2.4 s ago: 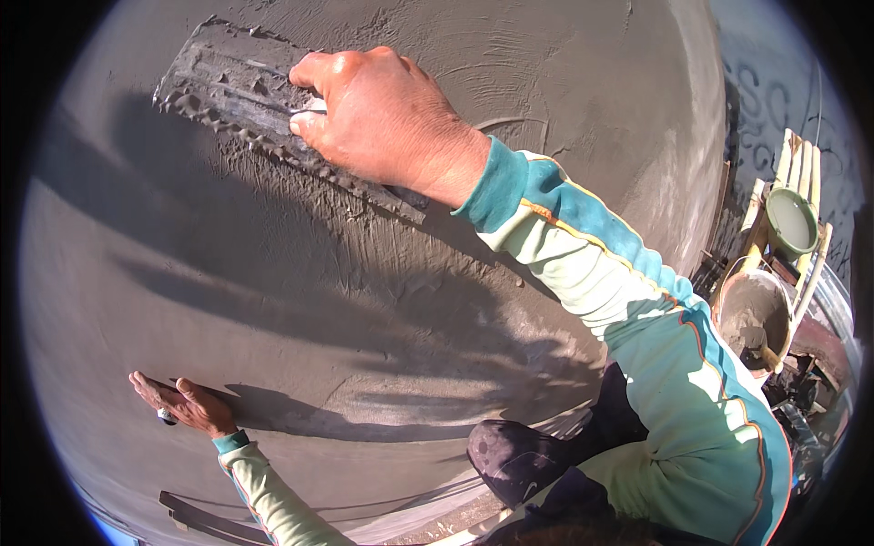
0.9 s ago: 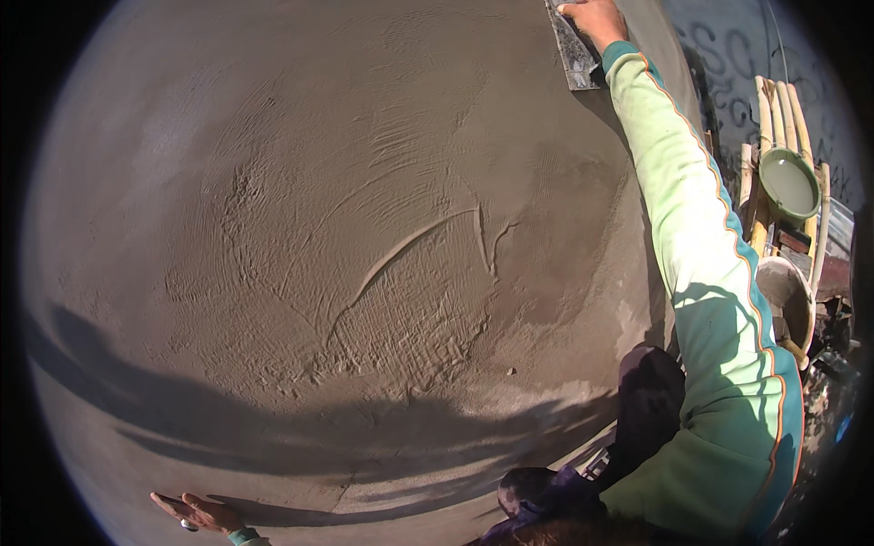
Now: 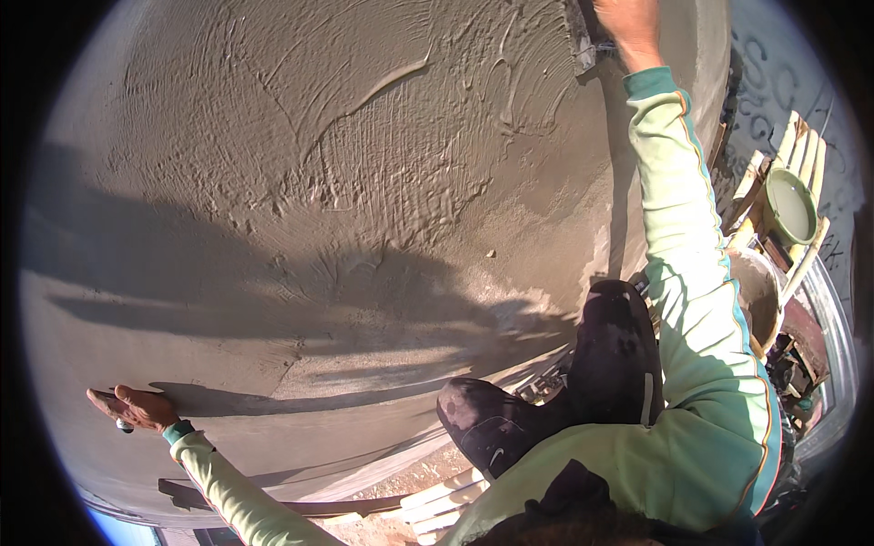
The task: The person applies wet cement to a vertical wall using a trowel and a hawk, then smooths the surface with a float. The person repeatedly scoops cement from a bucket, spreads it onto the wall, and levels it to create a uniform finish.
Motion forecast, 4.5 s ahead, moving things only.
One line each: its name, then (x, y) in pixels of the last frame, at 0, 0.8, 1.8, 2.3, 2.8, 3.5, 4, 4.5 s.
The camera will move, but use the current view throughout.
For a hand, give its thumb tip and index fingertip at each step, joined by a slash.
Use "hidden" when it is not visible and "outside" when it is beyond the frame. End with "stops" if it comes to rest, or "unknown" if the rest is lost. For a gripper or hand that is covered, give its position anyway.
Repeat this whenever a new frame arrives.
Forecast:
rectangular steel plastering float: (582, 30) (430, 330) (586, 64) (484, 332) (416, 251) (643, 94) (494, 239) (657, 98)
right hand: outside (445, 339)/(420, 333) (590, 78)/(591, 58) (497, 343)/(485, 332) (440, 277)/(448, 253) (649, 94)/(648, 93) (507, 250)/(508, 227) (664, 83)/(664, 89)

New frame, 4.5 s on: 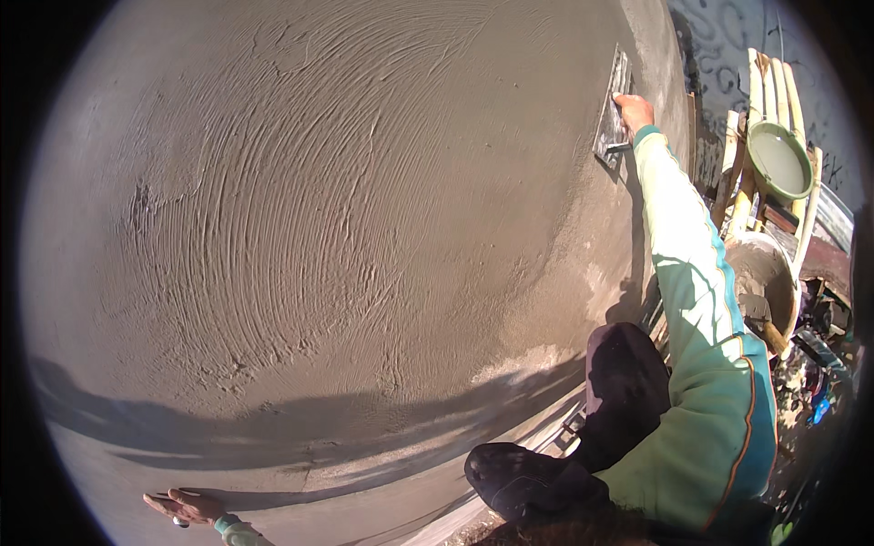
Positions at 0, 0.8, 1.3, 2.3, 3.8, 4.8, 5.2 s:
rectangular steel plastering float: (613, 109) (155, 311) (352, 436) outside (138, 400) (144, 355) (322, 421)
right hand: (614, 90)/(617, 96) (152, 302)/(139, 262) (362, 441)/(340, 441) outside (149, 415)/(138, 403) (160, 355)/(139, 311) (340, 427)/(315, 425)

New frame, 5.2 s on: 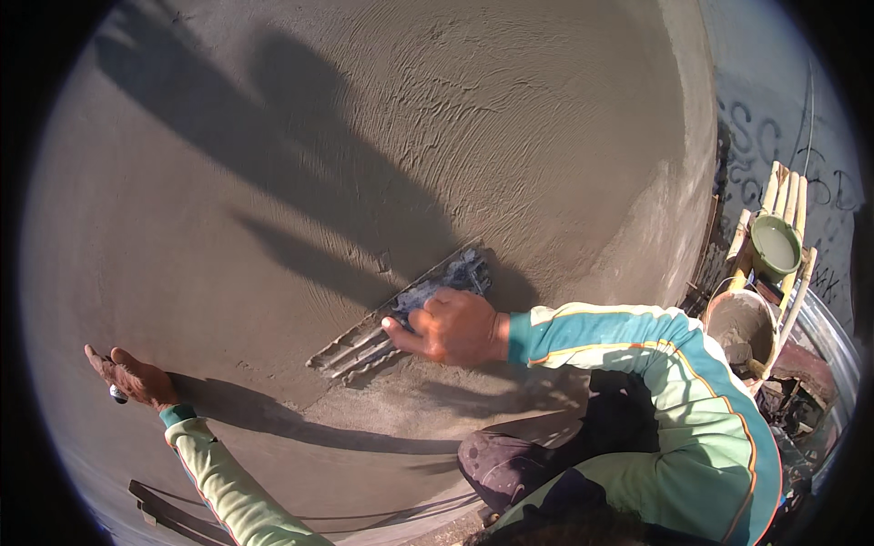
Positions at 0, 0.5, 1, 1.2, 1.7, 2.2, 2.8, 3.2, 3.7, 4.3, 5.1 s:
rectangular steel plastering float: (402, 314) (597, 59) (639, 154) (570, 104) (459, 385) (380, 43) (640, 151) (392, 63) (310, 110) (607, 49) (379, 159)
right hand: (416, 327)/(394, 314) (603, 37)/(612, 31) (638, 152)/(638, 154) (576, 118)/(578, 105) (454, 399)/(435, 388) (422, 60)/(427, 32) (636, 129)/(641, 133) (420, 82)/(421, 55) (320, 120)/(319, 108) (609, 28)/(618, 26) (403, 177)/(397, 142)

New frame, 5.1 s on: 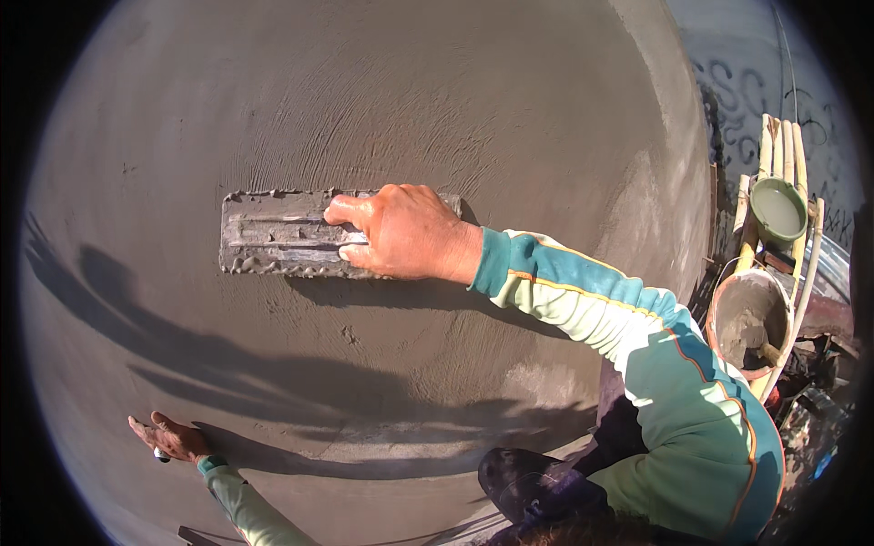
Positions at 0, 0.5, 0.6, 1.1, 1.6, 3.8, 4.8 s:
rectangular steel plastering float: (335, 235) (419, 245) (460, 145) (648, 212) (453, 257) (500, 395) (545, 391)
right hand: (358, 247)/(349, 214) (444, 266)/(437, 239) (481, 173)/(490, 140) (639, 195)/(642, 200) (480, 290)/(483, 261) (519, 407)/(491, 405) (554, 396)/(534, 394)

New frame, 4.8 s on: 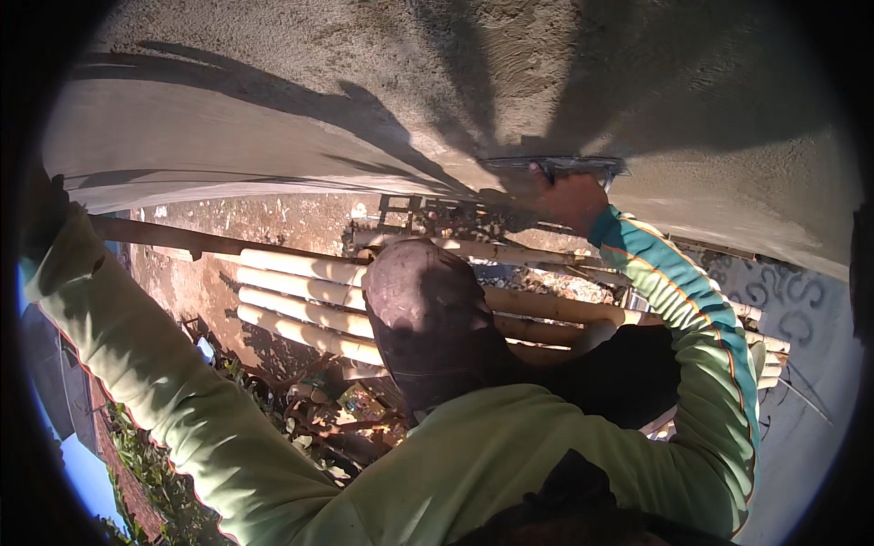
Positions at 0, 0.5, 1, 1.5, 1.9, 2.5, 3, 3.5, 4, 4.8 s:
rectangular steel plastering float: (553, 168) (639, 245) (648, 288) (659, 291) (671, 277) (676, 292) (672, 286) (666, 299) (653, 328) (638, 287)
pointed trowel with wooden handle: (664, 393) (664, 393) (664, 393) (664, 393) (642, 357) (696, 369) (708, 318) (688, 346) (712, 310) (673, 312)
right hand: (555, 184)/(540, 155) (649, 276)/(652, 270) (680, 333)/(678, 335) (669, 419)/(671, 422) (646, 388)/(657, 391) (699, 366)/(707, 370) (694, 351)/(699, 356) (695, 370)/(707, 366) (707, 345)/(717, 343) (669, 347)/(651, 353)

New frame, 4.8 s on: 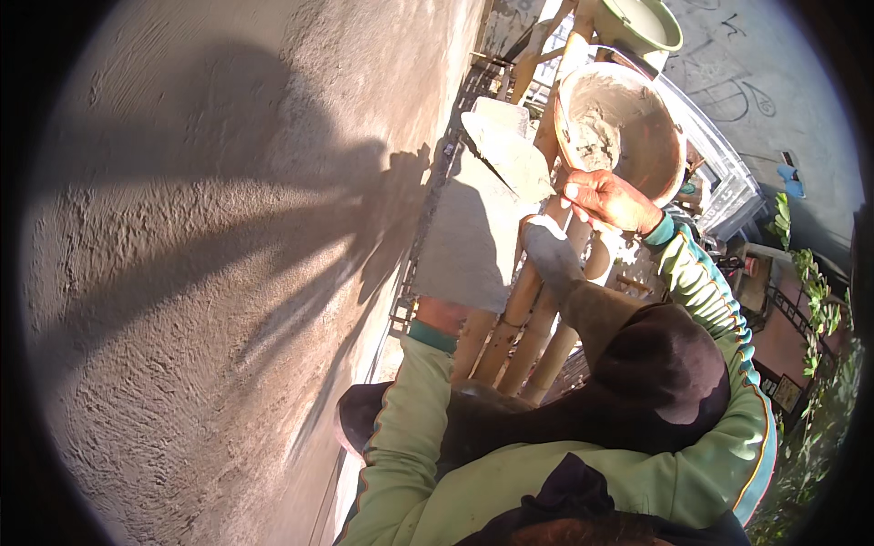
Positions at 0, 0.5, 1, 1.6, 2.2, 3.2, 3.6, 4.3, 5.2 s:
rectangular steel plastering float: (475, 212) (443, 196) (476, 217) (463, 199) (450, 168) (487, 43) (486, 57) (482, 59) (541, 44)
pointed trowel with wooden handle: (519, 164) (547, 138) (496, 165) (539, 136) (653, 125) (617, 135) stops
orange cement bucket: (620, 134) (620, 134) (620, 134) (620, 134) (608, 130) (587, 110) (592, 111) (587, 102) (602, 124)
left hand: (467, 257)/(473, 239) (473, 241)/(478, 226) (515, 277)/(519, 251) (450, 253)/(464, 230) (497, 188)/(500, 173) (530, 91)/(530, 69) (531, 82)/(529, 73) (536, 94)/(529, 74) (561, 79)/(551, 63)
right hand: (568, 187)/(570, 210) (583, 206)/(581, 187) (551, 204)/(548, 174) (596, 188)/(594, 160) (672, 158)/(674, 160) (624, 138)/(625, 138) (643, 36)/(643, 29) (600, 44)/(589, 53) (622, 131)/(628, 132)

